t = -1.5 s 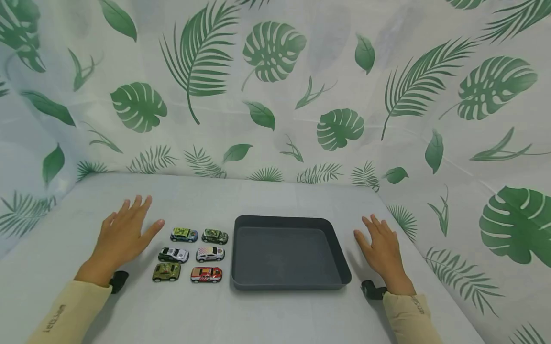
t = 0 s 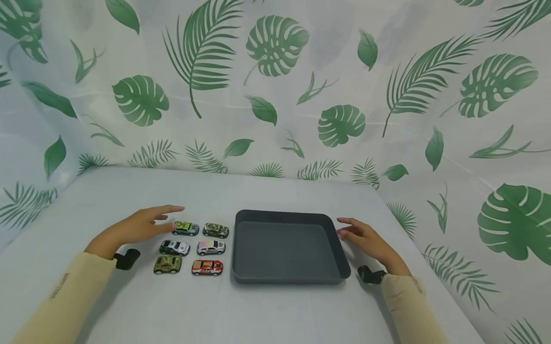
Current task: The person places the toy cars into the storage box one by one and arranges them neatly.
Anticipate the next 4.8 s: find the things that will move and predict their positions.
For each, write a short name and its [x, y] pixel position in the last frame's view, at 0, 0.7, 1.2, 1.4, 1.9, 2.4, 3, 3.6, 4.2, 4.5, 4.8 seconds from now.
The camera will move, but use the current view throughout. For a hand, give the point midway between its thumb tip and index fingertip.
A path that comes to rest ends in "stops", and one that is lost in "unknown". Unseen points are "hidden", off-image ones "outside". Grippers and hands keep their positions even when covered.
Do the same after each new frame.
lime green and blue toy car: [185, 228] [185, 228] [186, 227] [186, 227] [185, 225] [189, 220] [194, 218] [204, 216] [208, 208] [216, 208] [226, 206]
left hand: [190, 218] [196, 224] [198, 228] [198, 229] [198, 226] [201, 220] [206, 219] [215, 217] [219, 208] [228, 208] [236, 206]

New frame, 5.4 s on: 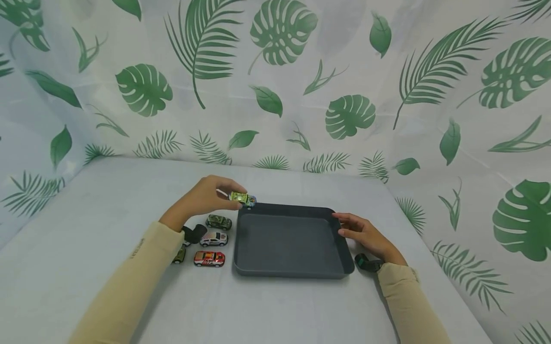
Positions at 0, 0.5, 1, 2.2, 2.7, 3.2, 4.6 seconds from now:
lime green and blue toy car: [243, 199] [255, 199] [266, 198] [287, 204] [297, 206] [304, 209] [316, 218]
left hand: [253, 200] [265, 199] [276, 198] [297, 203] [306, 206] [314, 209] [327, 217]

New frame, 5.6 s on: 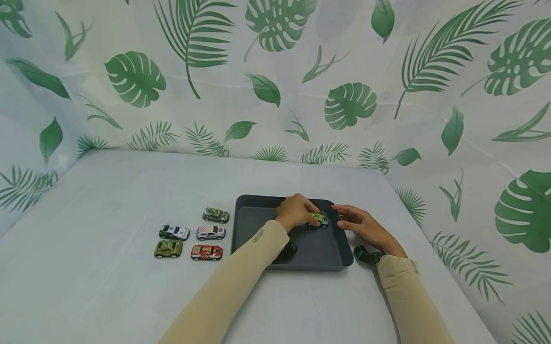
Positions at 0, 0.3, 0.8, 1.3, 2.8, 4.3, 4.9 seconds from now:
left hand: [328, 218] [327, 217] [324, 213] [327, 205] [319, 224] [276, 214] [252, 212]

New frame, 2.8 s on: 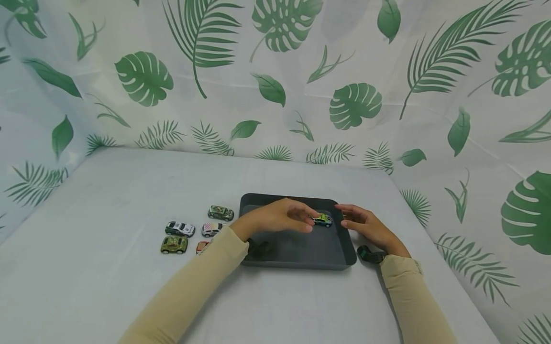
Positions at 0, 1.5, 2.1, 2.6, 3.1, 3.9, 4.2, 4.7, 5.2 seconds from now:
left hand: [323, 223] [280, 213] [256, 210] [238, 209] [218, 207] [197, 212] [191, 218] [190, 226] [191, 228]

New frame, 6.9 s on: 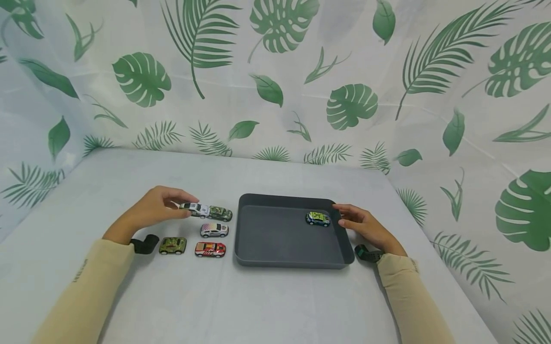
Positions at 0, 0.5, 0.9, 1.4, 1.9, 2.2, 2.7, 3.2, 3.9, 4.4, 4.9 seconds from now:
white and black toy police car: [195, 209] [205, 210] [215, 212] [223, 214] [239, 214] [248, 215] [263, 212] [276, 209] [288, 209] [297, 213] [305, 216]
left hand: [206, 209] [215, 210] [224, 212] [232, 213] [246, 214] [255, 215] [270, 211] [283, 208] [295, 208] [304, 212] [313, 215]

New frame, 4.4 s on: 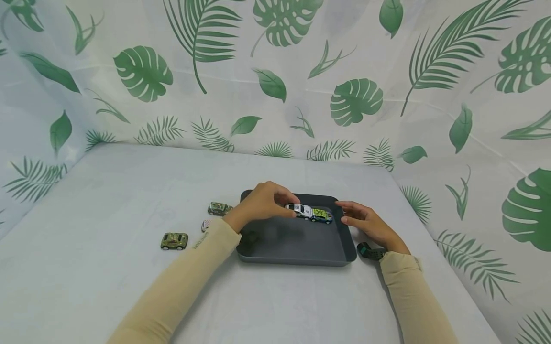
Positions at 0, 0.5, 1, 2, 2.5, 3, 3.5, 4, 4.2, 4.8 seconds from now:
white and black toy police car: [299, 210] [307, 213] [313, 216] [319, 225] [322, 227] stops
left hand: [306, 209] [315, 212] [320, 215] [328, 223] [331, 226] [331, 227] [330, 224] [331, 221] stops

